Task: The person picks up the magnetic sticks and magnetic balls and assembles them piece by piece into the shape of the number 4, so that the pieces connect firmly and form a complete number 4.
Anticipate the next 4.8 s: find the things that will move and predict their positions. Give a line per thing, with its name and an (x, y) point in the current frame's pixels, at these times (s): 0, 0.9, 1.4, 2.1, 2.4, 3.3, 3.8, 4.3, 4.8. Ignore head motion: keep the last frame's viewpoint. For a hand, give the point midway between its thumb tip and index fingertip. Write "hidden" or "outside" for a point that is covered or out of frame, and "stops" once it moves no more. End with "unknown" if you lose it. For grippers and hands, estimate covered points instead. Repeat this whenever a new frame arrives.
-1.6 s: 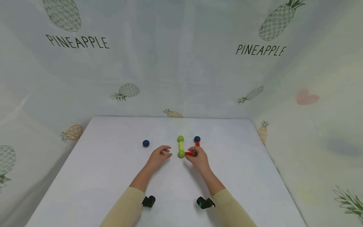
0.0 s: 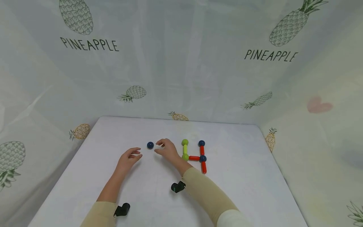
dark blue magnetic ball: (150, 145) (150, 145) (151, 144) (157, 144) (160, 144) (173, 147) (182, 149) (190, 152) (198, 155)
left hand: (140, 153) (132, 156) (130, 157) (141, 154) (147, 153) (160, 152) (167, 151) (173, 153) (181, 154)
right hand: (155, 148) (148, 148) (149, 147) (156, 146) (159, 145) (172, 146) (181, 149) (189, 153) (198, 157)

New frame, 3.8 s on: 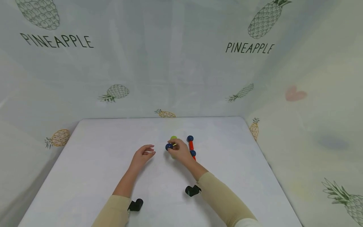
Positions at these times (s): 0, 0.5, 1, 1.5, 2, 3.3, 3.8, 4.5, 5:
dark blue magnetic ball: (169, 147) (178, 150) (186, 152) (193, 155) (196, 160) (199, 171) stops
left hand: (154, 151) (161, 151) (169, 152) (174, 153) (176, 155) stops
right hand: (168, 147) (177, 150) (186, 153) (192, 156) (196, 161) (198, 172) stops

